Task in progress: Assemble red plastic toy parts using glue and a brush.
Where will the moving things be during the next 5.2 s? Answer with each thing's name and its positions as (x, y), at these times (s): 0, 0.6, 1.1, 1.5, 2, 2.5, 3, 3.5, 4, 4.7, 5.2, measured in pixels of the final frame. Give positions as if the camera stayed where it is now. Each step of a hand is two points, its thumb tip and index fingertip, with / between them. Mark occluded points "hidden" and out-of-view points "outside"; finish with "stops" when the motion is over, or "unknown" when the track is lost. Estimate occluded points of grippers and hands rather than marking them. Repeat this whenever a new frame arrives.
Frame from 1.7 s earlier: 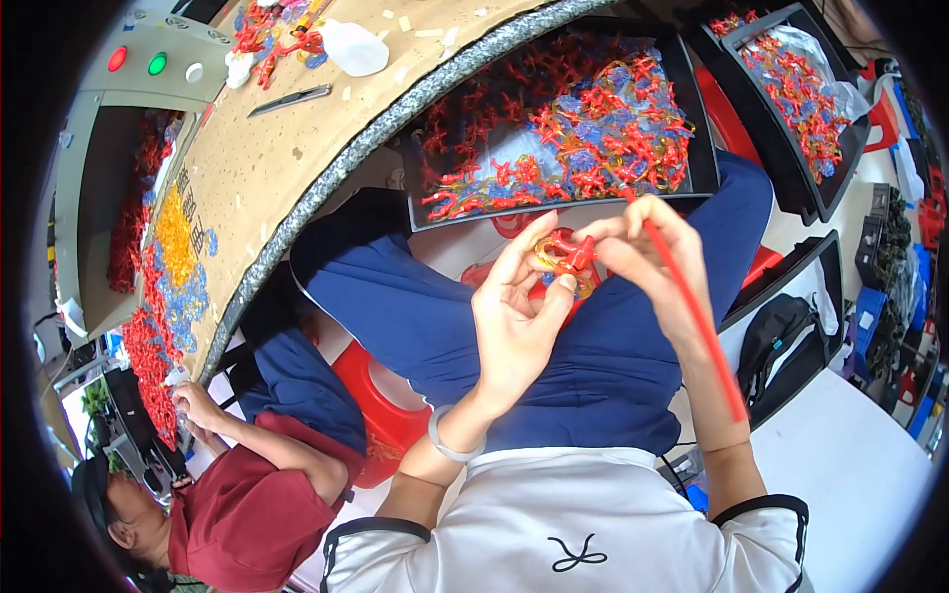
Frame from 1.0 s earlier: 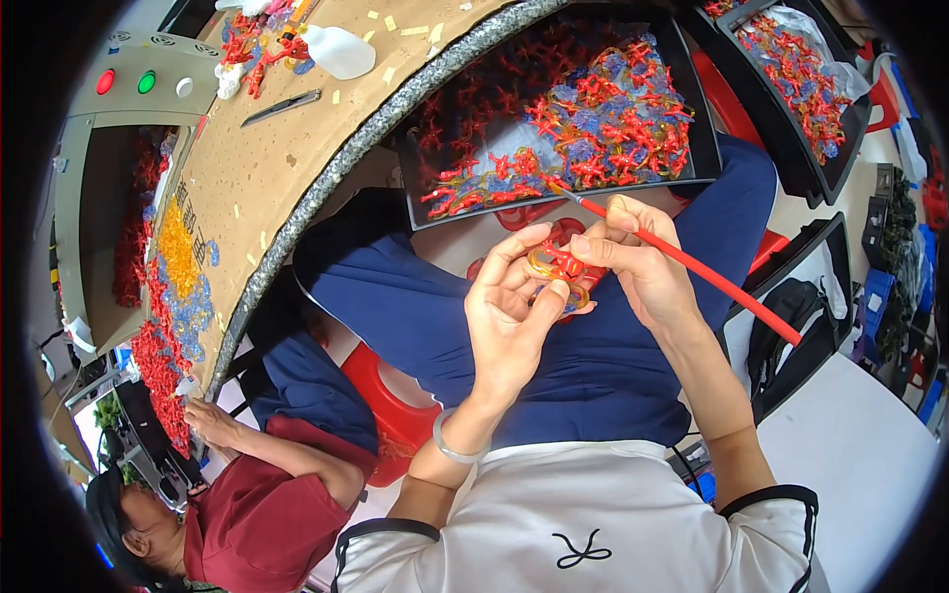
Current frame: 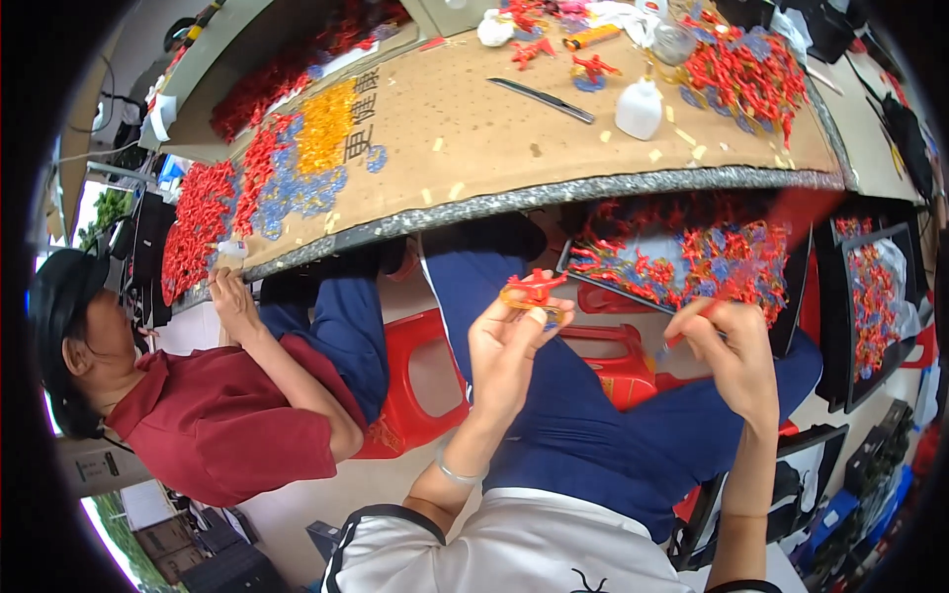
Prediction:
red-handled brush: (746, 270) (469, 129) stops
white glue bottle: (639, 108) (639, 108) (718, 267) (727, 411) (716, 393) (730, 375) (719, 383) (711, 384) stops
red toy figure with yellow rings and blue base: (534, 292) (509, 287) (617, 308) (673, 331) (655, 325) (665, 314) (649, 312) (657, 316) stops
left hand: (538, 307)/(542, 274) (510, 300)/(520, 274) (622, 327)/(631, 303) (669, 351)/(680, 318) (658, 344)/(667, 320) (664, 331)/(668, 309) (653, 334)/(660, 313) stops
right hand: (682, 317)/(677, 332) (634, 106)/(678, 81) (698, 278)/(733, 241) (702, 411)/(745, 389) (691, 398)/(728, 370) (722, 376)/(740, 351) (698, 391)/(727, 360) (688, 387)/(725, 359) stops

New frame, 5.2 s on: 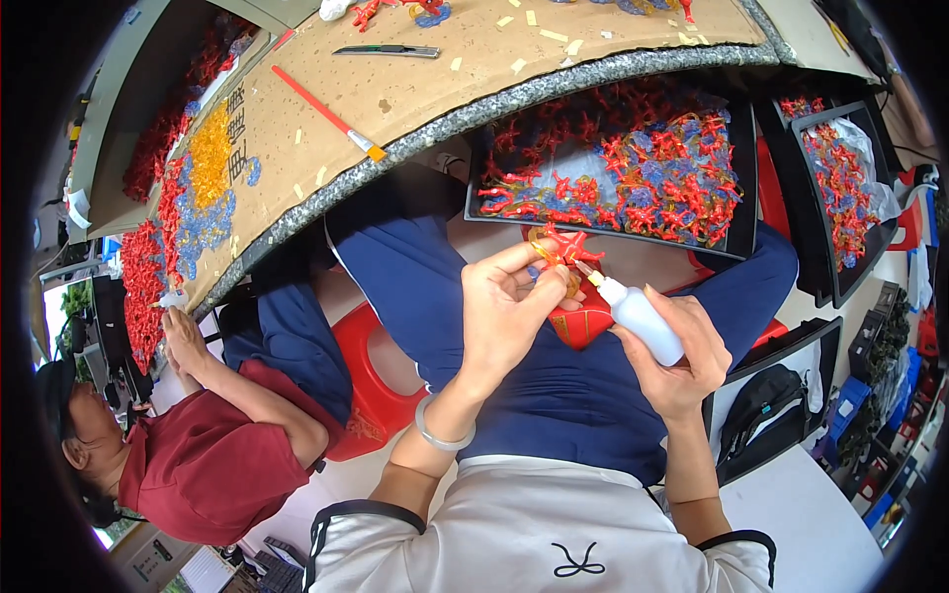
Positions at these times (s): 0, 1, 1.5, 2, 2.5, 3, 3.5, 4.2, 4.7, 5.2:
white glue bottle: (642, 322) (645, 325) (646, 326) (680, 279) (709, 232) (502, 9) (494, 18) stops
red toy figure with yellow rings and blue base: (565, 251) (570, 254) (569, 254) (570, 255) (559, 238) (501, 255) (590, 288) (621, 314) (616, 308) (613, 308)
left hand: (562, 268)/(568, 249) (564, 268)/(577, 255) (561, 266)/(580, 261) (565, 269)/(575, 254) (557, 265)/(557, 232) (504, 272)/(485, 265) (582, 308)/(574, 295) (609, 328)/(608, 315) (600, 323)/(599, 308) (600, 324)/(595, 313)

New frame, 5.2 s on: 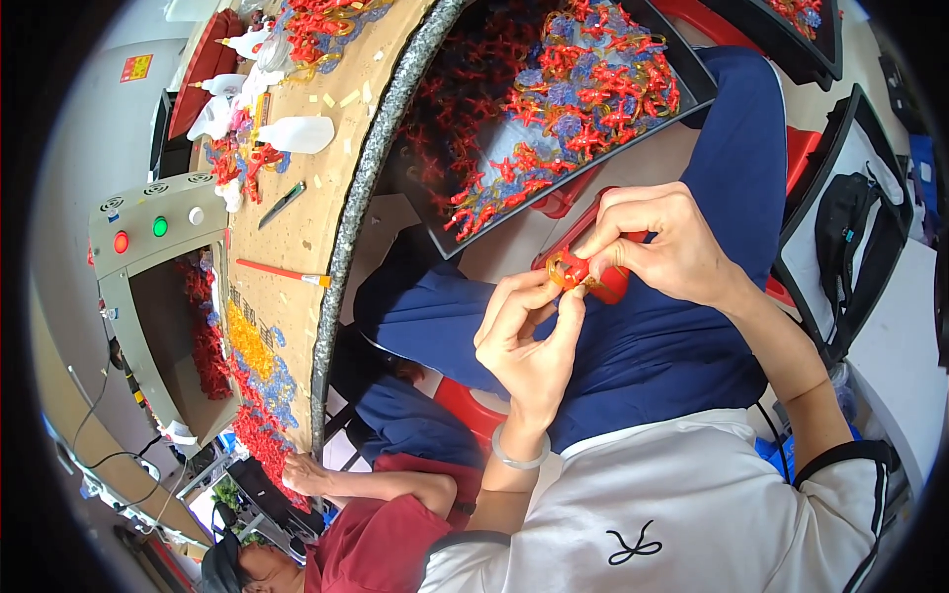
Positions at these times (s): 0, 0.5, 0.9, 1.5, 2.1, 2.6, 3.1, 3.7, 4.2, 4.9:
red toy figure with yellow rings and blue base: (569, 270) (573, 276) (567, 278) (570, 287) (568, 258) (509, 269) (403, 318) (380, 316) (416, 288) (402, 311)
crumpled white tissue: (230, 193) (230, 193) (230, 193) (230, 193) (230, 193) (230, 193) (230, 193) (194, 233) (454, 292) (329, 226)
left hand: (573, 289)/(559, 283) (575, 293)/(559, 295) (574, 297)/(557, 294) (557, 289)/(559, 288) (576, 278)/(555, 268) (516, 290)/(494, 284) (414, 330)/(401, 335) (392, 324)/(383, 328) (428, 298)/(411, 304) (418, 321)/(403, 327)
right hand: (604, 251)/(588, 249) (605, 250)/(589, 253) (600, 255)/(591, 253) (582, 258)/(578, 259) (597, 236)/(577, 227) (530, 245)/(502, 230) (227, 95)/(224, 88) (151, 241)/(152, 221) (426, 288)/(404, 281) (276, 263)/(267, 259)

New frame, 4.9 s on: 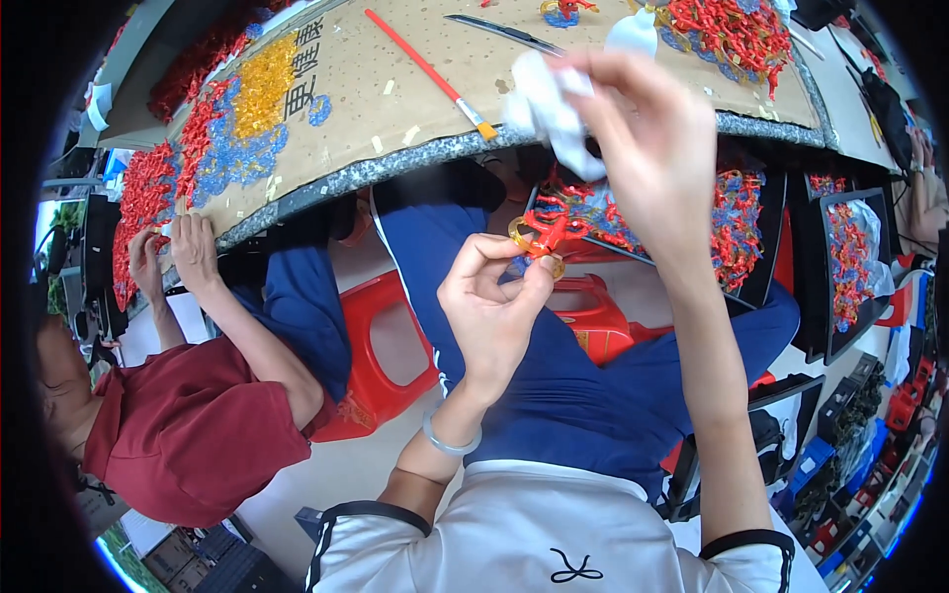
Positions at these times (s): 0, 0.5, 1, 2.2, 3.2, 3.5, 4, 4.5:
red toy figure with yellow rings and blue base: (544, 239) (576, 254) (660, 310) (674, 343) (675, 340) (675, 340) (678, 336) (671, 320)
crumpled white tissue: (549, 107) (435, 48) stops
left hand: (546, 260)/(529, 252) (577, 275)/(565, 261) (654, 327)/(656, 313) (660, 354)/(664, 348) (665, 356)/(664, 344) (665, 357)/(664, 343) (668, 352)/(669, 339) (662, 339)/(667, 313)
right hand: (576, 86)/(564, 69) (598, 247)/(596, 231) (675, 312)/(679, 305) (691, 350)/(692, 345) (695, 347)/(694, 335) (695, 348)/(695, 334) (698, 342)/(701, 330) (688, 330)/(694, 315)

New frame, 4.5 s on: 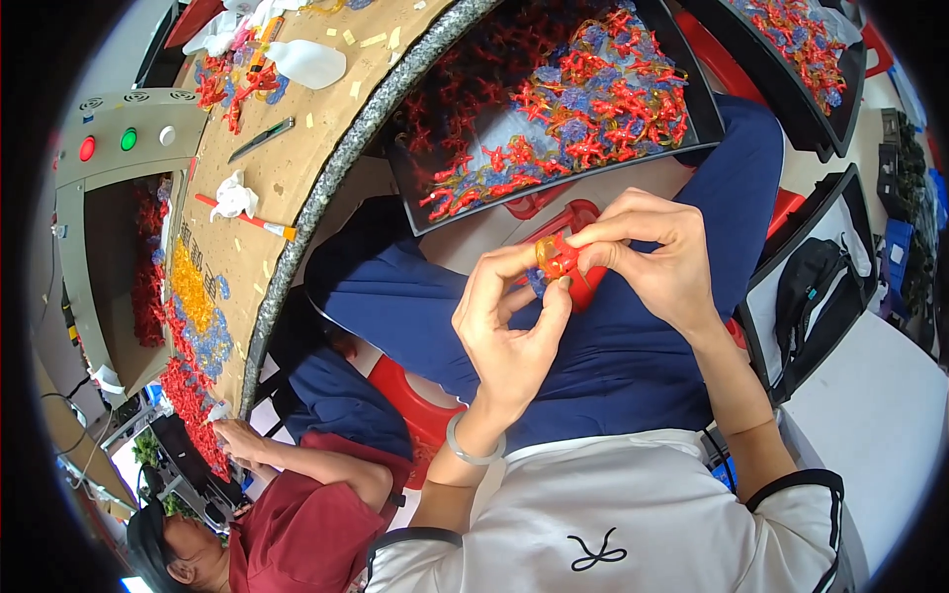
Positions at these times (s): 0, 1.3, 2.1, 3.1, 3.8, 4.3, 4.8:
red-handled brush: (245, 216) (245, 216) (245, 216) (245, 216) (234, 226) (763, 203) (639, 232)
red toy figure with yellow rings and blue base: (555, 259) (573, 246) (596, 219) hidden hidden hidden hidden
left hand: (564, 282)/(542, 256) (568, 285)/(533, 236) (552, 272)/(513, 228) (522, 173)/(510, 162) (484, 167)/(475, 154) (537, 146)/(531, 139) (492, 152)/(508, 174)
right hand: (587, 254)/(579, 236) (598, 227)/(585, 206) (619, 203)/(616, 196) (451, 175)/(441, 160) (302, 239)/(303, 211) (681, 203)/(684, 184) (564, 206)/(587, 166)

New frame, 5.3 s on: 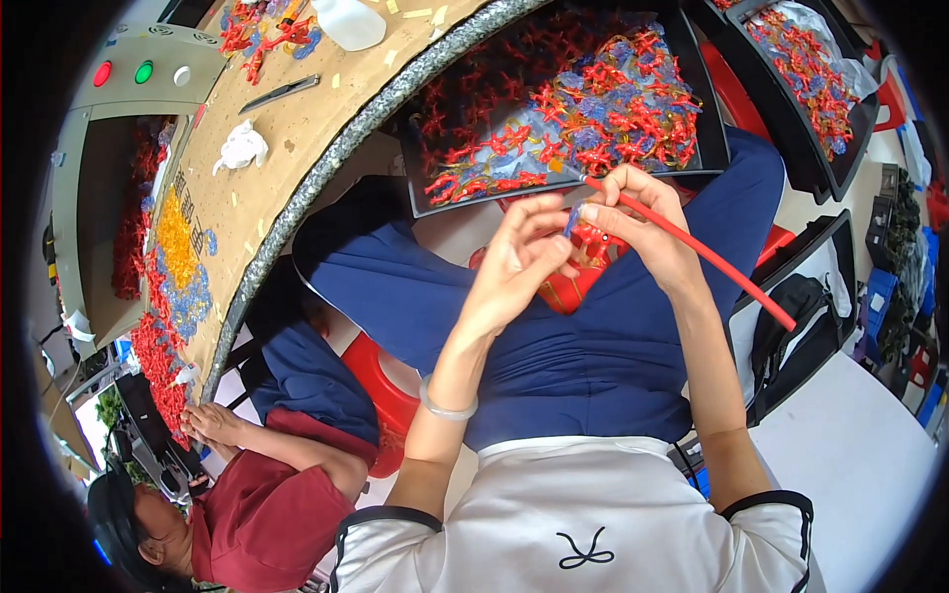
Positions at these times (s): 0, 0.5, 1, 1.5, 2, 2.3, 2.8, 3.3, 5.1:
red-handled brush: (685, 237) (699, 232) (749, 245) (690, 265) (670, 229) (669, 230) (668, 225) (684, 223) (697, 229)
red toy figure with yellow rings and blue base: (590, 237) (573, 224) (546, 210) (579, 241) (590, 257) (589, 260) (589, 258) (550, 234) hidden
left hand: (567, 232)/(573, 219) (562, 234)/(562, 195) (553, 236)/(531, 206) (567, 250)/(556, 211) (584, 272)/(570, 225) (580, 273)/(567, 226) (582, 273)/(567, 223) (549, 252)/(527, 212) (535, 169)/(527, 156)
right hand: (589, 206)/(612, 203) (616, 169)/(601, 159) (646, 237)/(639, 221) (604, 212)/(610, 205) (595, 226)/(633, 227) (596, 226)/(634, 228) (597, 222)/(636, 224) (629, 206)/(649, 210) (663, 209)/(686, 210)

